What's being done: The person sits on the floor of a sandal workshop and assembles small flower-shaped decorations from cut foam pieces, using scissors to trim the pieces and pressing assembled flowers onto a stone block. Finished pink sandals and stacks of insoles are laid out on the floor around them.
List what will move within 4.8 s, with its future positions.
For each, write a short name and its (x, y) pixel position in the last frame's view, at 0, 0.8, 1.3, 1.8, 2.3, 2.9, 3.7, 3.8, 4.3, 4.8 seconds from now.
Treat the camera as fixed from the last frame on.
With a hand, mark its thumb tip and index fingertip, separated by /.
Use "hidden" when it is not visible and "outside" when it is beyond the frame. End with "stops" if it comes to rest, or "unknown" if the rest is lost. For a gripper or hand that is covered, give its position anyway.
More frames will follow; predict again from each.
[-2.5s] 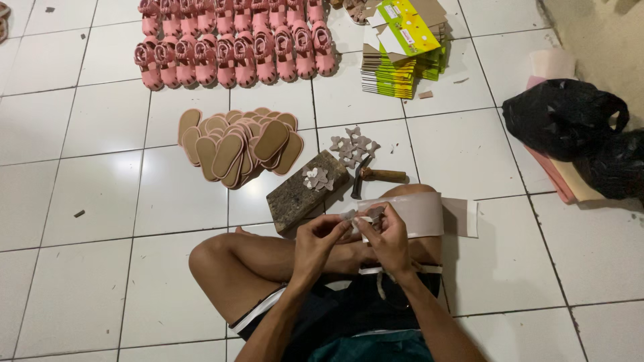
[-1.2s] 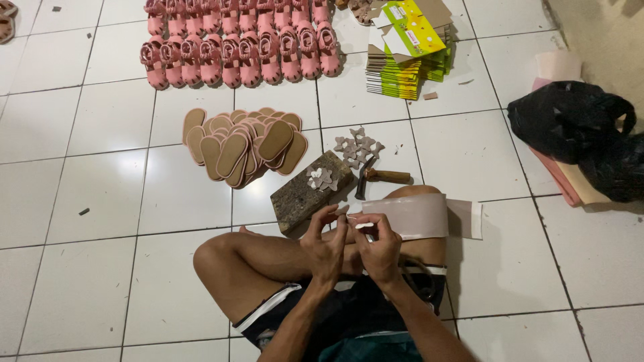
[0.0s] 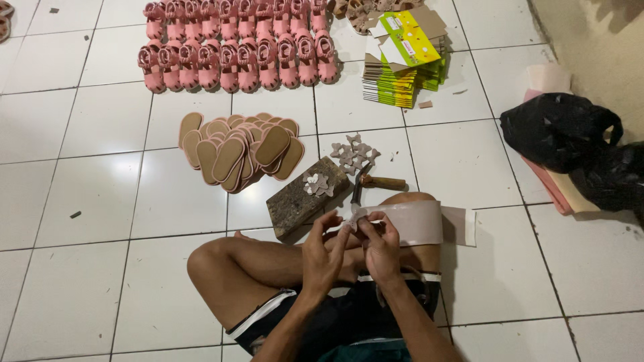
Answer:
metal scissors with wrapped handles: (379, 280) (379, 280) (379, 280) (379, 280) (379, 281) (432, 316) (392, 323) (387, 324) (374, 301) (376, 291)
glossy pale pink sheet: (404, 223) (404, 223) (404, 223) (404, 223) (404, 223) (423, 226) (398, 221) stops
small pale pink bow decoration: (353, 214) (346, 229) (341, 251) hidden hidden hidden hidden hidden hidden hidden
left hand: (348, 228)/(336, 211) (343, 234)/(344, 232) (331, 249)/(332, 247) (316, 246)/(319, 236) (331, 248)/(335, 239) (395, 220)/(397, 208) (358, 241)/(358, 227) (358, 239)/(358, 222) (354, 249)/(354, 226) (357, 247)/(354, 225)
right hand: (365, 221)/(369, 219) (353, 230)/(349, 230) (337, 253)/(335, 241) (365, 236)/(370, 225) (387, 297)/(394, 281) (408, 292)/(414, 279) (386, 306)/(384, 315) (384, 309)/(381, 325) (367, 292)/(365, 303) (365, 287)/(365, 302)

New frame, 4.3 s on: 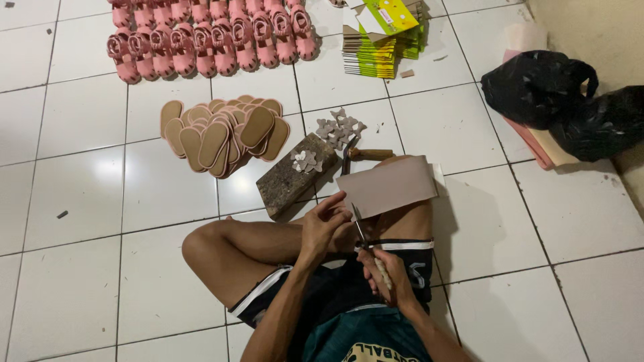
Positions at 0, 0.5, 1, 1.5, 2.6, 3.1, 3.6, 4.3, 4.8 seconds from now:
metal scissors with wrapped handles: (366, 247) (367, 240) (370, 238) (365, 229) (363, 217) (360, 214) stops
left hand: (346, 214)/(344, 193) (349, 212)/(345, 192) (350, 212)/(345, 192) (351, 212)/(342, 184) (354, 213)/(344, 181) (350, 215)/(340, 183) (345, 211)/(338, 183) (340, 191)/(338, 178) (344, 190)/(339, 177)
right hand: (362, 254)/(361, 266) (360, 250)/(362, 264) (361, 247)/(367, 266) (357, 236)/(359, 252) (355, 222)/(359, 243) (350, 215)/(357, 239) stops

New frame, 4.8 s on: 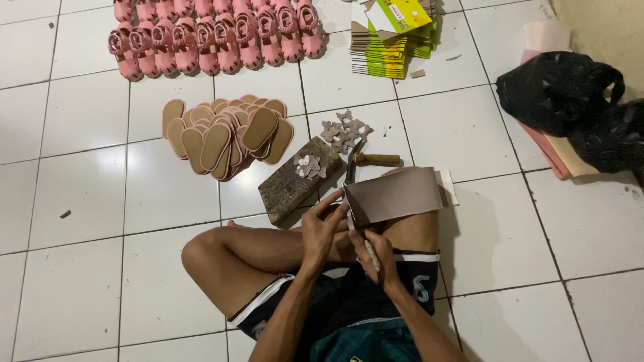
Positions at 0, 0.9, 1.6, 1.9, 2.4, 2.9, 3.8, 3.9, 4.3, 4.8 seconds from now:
metal scissors with wrapped handles: (360, 232) (369, 244) stops
thin pale pink strip: (344, 205) (365, 260) (387, 204) (380, 192) (357, 198) (357, 205) stops
pale petal-shaped cutout: hidden hidden (308, 158) (325, 183) (332, 203) (335, 204) stops
left hand: (346, 206)/(342, 191) (360, 244)/(355, 226) (307, 157)/(306, 158) (322, 192)/(322, 185) (325, 210)/(325, 204) (329, 213)/(328, 207) (335, 215)/(338, 214) (334, 215)/(337, 214) (336, 215)/(337, 206) (333, 213)/(334, 207)
right hand: (353, 232)/(357, 251) (375, 251)/(367, 232) (372, 209)/(369, 202) (360, 194)/(359, 190) (343, 203)/(341, 196) (345, 207)/(346, 202) (346, 210)/(351, 206) (346, 210)/(350, 206) (347, 209)/(352, 204) (349, 205)/(349, 202)

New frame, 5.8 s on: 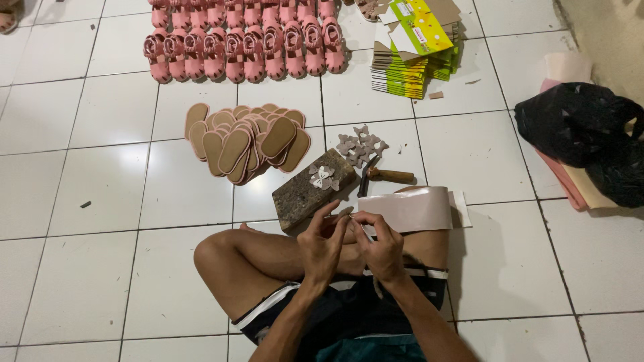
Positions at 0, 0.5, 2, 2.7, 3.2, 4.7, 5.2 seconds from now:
thin pale pink strip: (360, 223) (363, 219) (370, 221) (367, 204) (366, 209) (363, 215) (362, 216)
pale petal-shaped cutout: (345, 213) (361, 219) (388, 226) (376, 206) (377, 210) stops
pale petal-shaped cutout: hidden hidden (317, 170) (351, 203) (352, 207) (351, 211) (351, 214)
left hand: (346, 220)/(337, 200) (348, 227)/(330, 198) (337, 186)/(334, 181) (345, 212)/(342, 197) (347, 215)/(347, 210) (348, 224)/(348, 214) (346, 223)/(347, 217)
right hand: (352, 223)/(360, 217) (365, 219)/(367, 216) (383, 222)/(381, 218) (364, 205)/(366, 198) (362, 212)/(365, 208) (358, 219)/(365, 212) (360, 218)/(365, 214)

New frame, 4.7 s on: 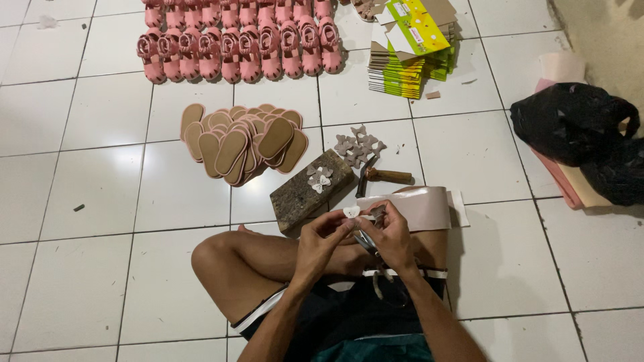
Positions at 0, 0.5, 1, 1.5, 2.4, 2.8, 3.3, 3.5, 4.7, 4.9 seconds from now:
pale petal-shaped cutout: (375, 213) (375, 215) (375, 213) (374, 218) (364, 227) (364, 230) (365, 230) (364, 229) (361, 217) (358, 219)
left hand: (348, 226)/(348, 215) (346, 224)/(347, 219) (346, 224)/(346, 220) (347, 226)/(348, 219) (342, 218)/(337, 208) (341, 219)/(333, 206) (343, 223)/(328, 195) (347, 225)/(328, 194) (348, 222)/(351, 221) (348, 222)/(350, 224)
right hand: (358, 220)/(366, 213) (360, 219)/(365, 215) (358, 221)/(363, 211) (357, 220)/(365, 217) (351, 223)/(360, 216) (350, 224)/(358, 215) (352, 225)/(358, 217) (353, 223)/(359, 215) (358, 224)/(355, 218) (357, 227)/(352, 221)

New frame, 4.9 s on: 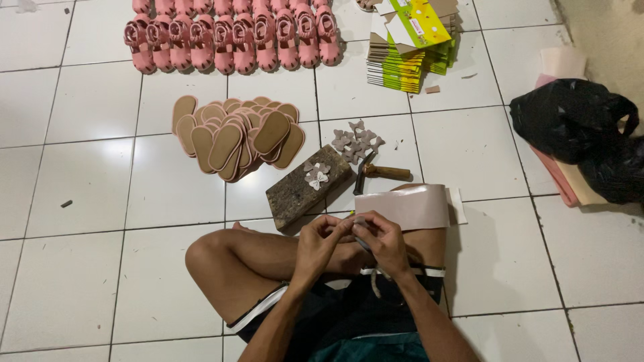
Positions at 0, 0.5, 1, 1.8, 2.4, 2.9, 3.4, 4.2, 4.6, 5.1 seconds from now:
metal scissors with wrapped handles: (375, 261) (375, 261) (375, 261) (375, 261) (375, 261) (379, 258) (395, 297) (375, 279) (375, 278) (371, 257)
pale petal-shaped cutout: (358, 222) (361, 222) (358, 223) (356, 228) (369, 144) (369, 144) hidden hidden hidden hidden
pale petal-shaped cutout: (354, 221) (358, 221) (354, 222) (352, 226) (368, 143) (368, 143) hidden hidden hidden hidden
left hand: (347, 223)/(349, 225) (351, 223)/(350, 221) (350, 224)/(354, 221) (351, 229)/(354, 232) (324, 220)/(331, 216) (353, 206)/(356, 214) (362, 227)/(363, 214) (362, 242)/(361, 219) (360, 242)/(360, 219) (340, 216)/(343, 205)
right hand: (357, 229)/(351, 223) (361, 227)/(356, 223) (359, 226)/(356, 219) (358, 226)/(353, 225) (379, 153)/(388, 145) (391, 289)/(399, 269) (384, 308)/(385, 310) (368, 283)/(365, 295) (369, 284)/(367, 296) (372, 257)/(361, 273)

